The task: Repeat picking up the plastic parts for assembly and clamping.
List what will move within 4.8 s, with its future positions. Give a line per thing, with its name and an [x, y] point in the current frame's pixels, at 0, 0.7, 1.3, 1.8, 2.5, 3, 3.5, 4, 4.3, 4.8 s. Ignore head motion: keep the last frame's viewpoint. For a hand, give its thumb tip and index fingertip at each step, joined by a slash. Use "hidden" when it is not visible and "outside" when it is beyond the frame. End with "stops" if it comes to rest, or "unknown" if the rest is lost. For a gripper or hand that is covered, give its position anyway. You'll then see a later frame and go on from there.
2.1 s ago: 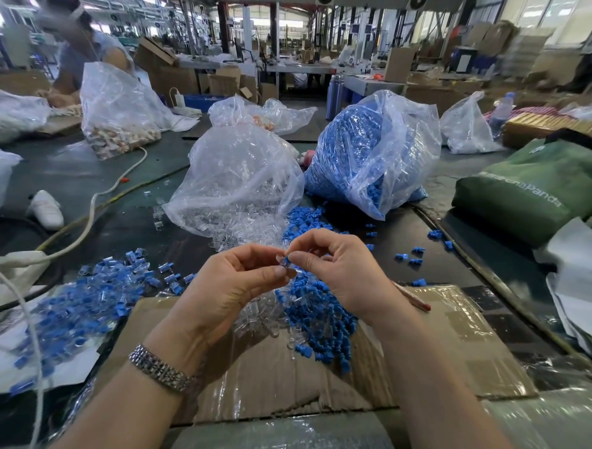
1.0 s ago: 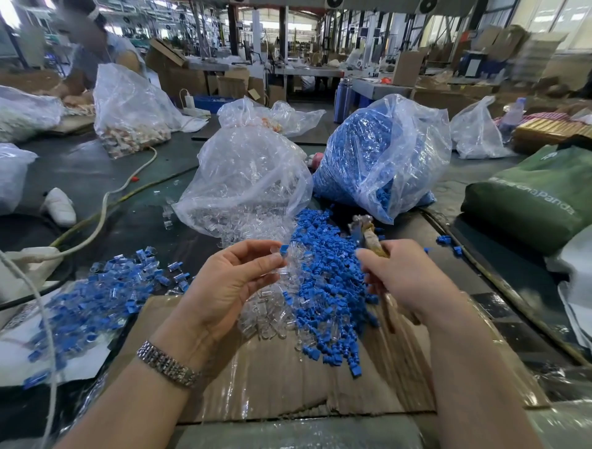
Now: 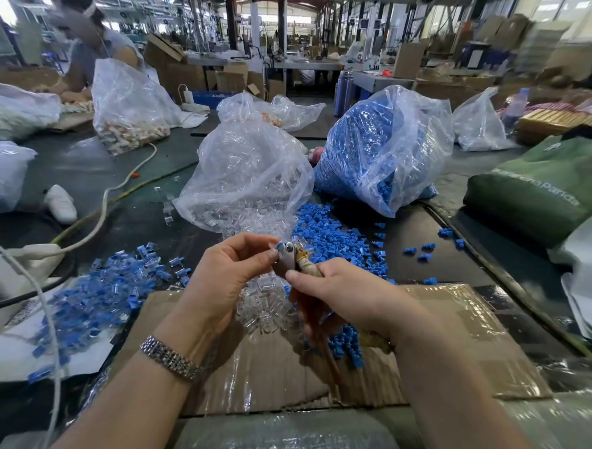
metal pliers with red and taped handles: [311, 285] [374, 268] [430, 294] [430, 294] [430, 294] [430, 294] [430, 294] [370, 255] [373, 261] [317, 275]
small blue plastic part: hidden hidden hidden hidden [298, 240] [291, 255] [295, 256] [289, 250] [283, 243] [274, 232]
small clear plastic part: hidden hidden hidden hidden [290, 246] [289, 257] [291, 254] [288, 256] [276, 244] [274, 238]
left hand: [278, 255]/[281, 242] [228, 261]/[232, 244] [265, 266]/[265, 244] [285, 262]/[277, 256] [279, 253]/[285, 245] [285, 252]/[292, 252] [290, 265]/[300, 258] [286, 259]/[288, 247] [276, 252]/[283, 242] [269, 244]/[275, 233]
right hand: [285, 273]/[297, 300] [361, 272]/[382, 269] [352, 264]/[326, 251] [327, 262]/[328, 260] [303, 243]/[301, 237] [291, 257]/[289, 249] [298, 256]/[298, 253] [343, 262]/[364, 241] [369, 270]/[389, 279] [303, 277]/[313, 299]

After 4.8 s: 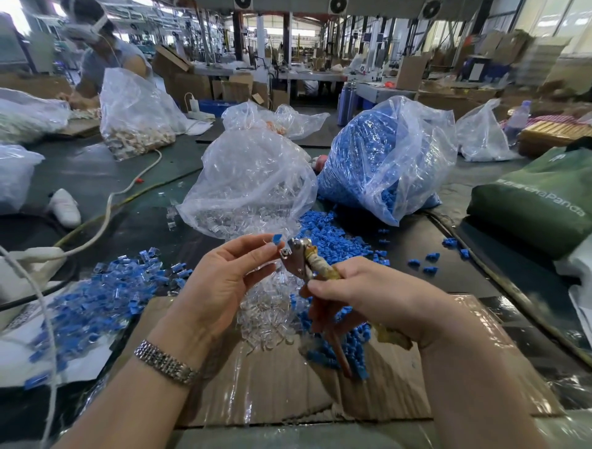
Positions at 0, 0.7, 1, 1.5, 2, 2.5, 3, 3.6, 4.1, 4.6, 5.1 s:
metal pliers with red and taped handles: [322, 282] [314, 291] [338, 269] [380, 272] [431, 295] [431, 295] [431, 295] [431, 295] [375, 270] [383, 255] [315, 290]
small blue plastic part: [277, 239] [276, 247] [220, 229] hidden hidden hidden hidden hidden hidden hidden hidden
small clear plastic part: [277, 244] [272, 250] [216, 232] hidden hidden hidden hidden hidden hidden hidden hidden
small blue plastic part: hidden hidden hidden hidden hidden hidden [312, 248] [295, 256] [291, 257] [277, 245] [280, 245]
small clear plastic part: hidden hidden hidden hidden hidden hidden [281, 263] [288, 257] [285, 257] [276, 252] [278, 253]
left hand: [272, 251]/[278, 239] [276, 257]/[280, 244] [223, 237]/[220, 232] [190, 281]/[197, 279] [262, 293]/[262, 281] [266, 261]/[271, 257] [283, 273]/[286, 255] [289, 271]/[296, 252] [285, 272]/[289, 255] [269, 258]/[274, 247] [275, 256]/[277, 243]
right hand: [305, 285]/[315, 308] [286, 277]/[302, 305] [311, 254]/[326, 284] [366, 279]/[391, 277] [342, 286]/[348, 283] [339, 260]/[342, 264] [315, 247]/[315, 249] [297, 256]/[298, 258] [366, 274]/[388, 263] [369, 260]/[383, 275] [298, 293]/[302, 307]

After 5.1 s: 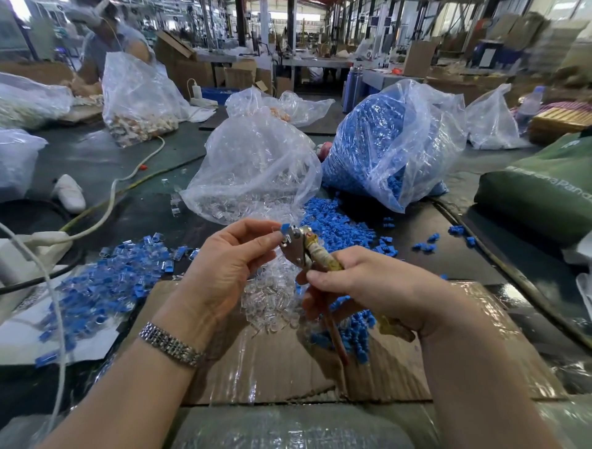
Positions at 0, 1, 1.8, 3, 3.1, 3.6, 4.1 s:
metal pliers with red and taped handles: [322, 272] [377, 248] [442, 305] stops
small blue plastic part: hidden hidden hidden [325, 229] [323, 227] [301, 240] [300, 246]
left hand: [281, 239]/[282, 226] [213, 249]/[225, 236] [254, 265]/[259, 259] [288, 250]/[287, 252] [289, 254]/[290, 249] [292, 258]/[301, 241] [290, 257]/[298, 243]
right hand: [303, 276]/[307, 291] [371, 259]/[388, 263] [323, 266]/[324, 257] [329, 234]/[323, 229] [324, 234]/[320, 225] [308, 239]/[307, 236] [321, 233]/[324, 220]

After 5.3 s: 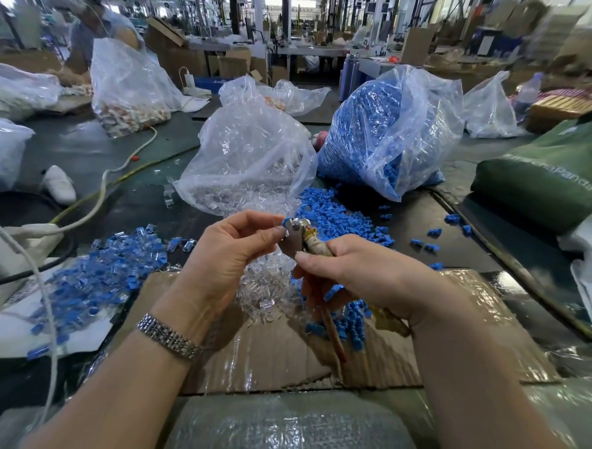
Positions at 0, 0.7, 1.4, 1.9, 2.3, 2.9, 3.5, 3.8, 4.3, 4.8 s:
metal pliers with red and taped handles: [316, 262] [369, 234] [371, 249] [433, 283] [433, 283] [433, 283] [366, 256] [371, 230] [317, 260] [315, 259]
small blue plastic part: hidden hidden hidden hidden [317, 219] [295, 235] [289, 227] [278, 218] stops
small clear plastic part: hidden hidden hidden [276, 237] [285, 235] [290, 234] [281, 228] [277, 224] [281, 225] [274, 219]
left hand: [283, 235]/[286, 221] [186, 236]/[191, 231] [239, 239]/[241, 233] [270, 243]/[274, 232] [283, 242]/[295, 235] [288, 246]/[299, 235] [282, 240]/[288, 231] [272, 231]/[278, 219] stops
right hand: [294, 256]/[298, 281] [355, 241]/[380, 254] [348, 246]/[363, 233] [343, 261]/[340, 263] [319, 225]/[318, 219] [300, 235]/[299, 236] [354, 267]/[383, 261] [360, 240]/[375, 252] [301, 263]/[295, 278] [286, 247]/[296, 281]

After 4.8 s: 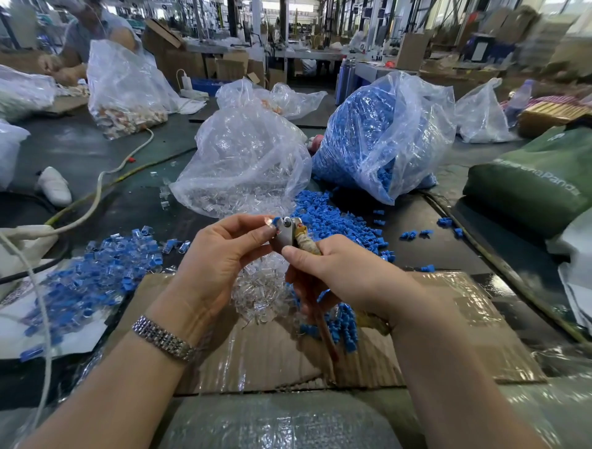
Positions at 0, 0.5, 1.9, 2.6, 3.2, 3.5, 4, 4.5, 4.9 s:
metal pliers with red and taped handles: [307, 261] [370, 232] [428, 285] [428, 285] [428, 285] [428, 285] [428, 285] [365, 257] [337, 252]
small blue plastic part: [276, 221] [215, 264] hidden hidden hidden hidden hidden hidden hidden
small clear plastic part: [269, 221] [214, 260] hidden hidden hidden hidden hidden hidden hidden
small blue plastic part: hidden hidden hidden hidden [293, 237] [289, 242] [290, 239] [284, 230] [272, 217]
small clear plastic part: hidden hidden hidden [280, 240] [282, 239] [283, 242] [286, 241] [277, 230] [270, 223]
left hand: [270, 233]/[273, 222] [173, 235]/[182, 225] [236, 247]/[241, 236] [270, 247]/[275, 236] [278, 237]/[289, 236] [283, 245]/[296, 245] [283, 248]/[293, 242] [276, 239]/[285, 232] [262, 227]/[271, 219]
right hand: [281, 249]/[291, 283] [359, 242]/[378, 257] [328, 261]/[328, 262] [330, 248]/[330, 255] [300, 237]/[304, 238] [294, 241]/[293, 240] [293, 241]/[294, 239] [358, 266]/[380, 267] [320, 253]/[320, 268]

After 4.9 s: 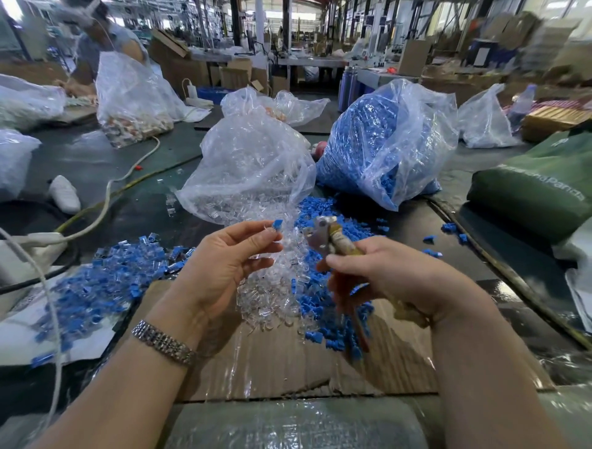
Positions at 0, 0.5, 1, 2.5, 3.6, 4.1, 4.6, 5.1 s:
metal pliers with red and taped handles: [342, 259] [319, 272] [332, 256] hidden [437, 295] [437, 295] [406, 272] [378, 251]
small blue plastic part: [278, 224] [285, 233] [258, 216] hidden hidden hidden hidden hidden
small clear plastic part: [276, 231] [283, 238] [257, 222] hidden hidden hidden hidden hidden
small blue plastic part: hidden hidden hidden hidden [299, 238] [300, 243] [298, 243] [287, 233]
small clear plastic part: hidden hidden hidden hidden [290, 241] [294, 243] [290, 242] [279, 234]
left hand: [267, 235]/[277, 226] [282, 242]/[289, 231] [258, 228]/[260, 221] [240, 274]/[242, 276] [283, 250]/[284, 240] [293, 254]/[301, 247] [289, 256]/[298, 249] [280, 244]/[284, 238]
right hand: [325, 260]/[325, 274] [299, 268]/[302, 289] [307, 246]/[309, 269] [341, 274]/[342, 273] [303, 238]/[305, 237] [303, 243]/[302, 244] [313, 240]/[311, 229] [373, 258]/[390, 271]

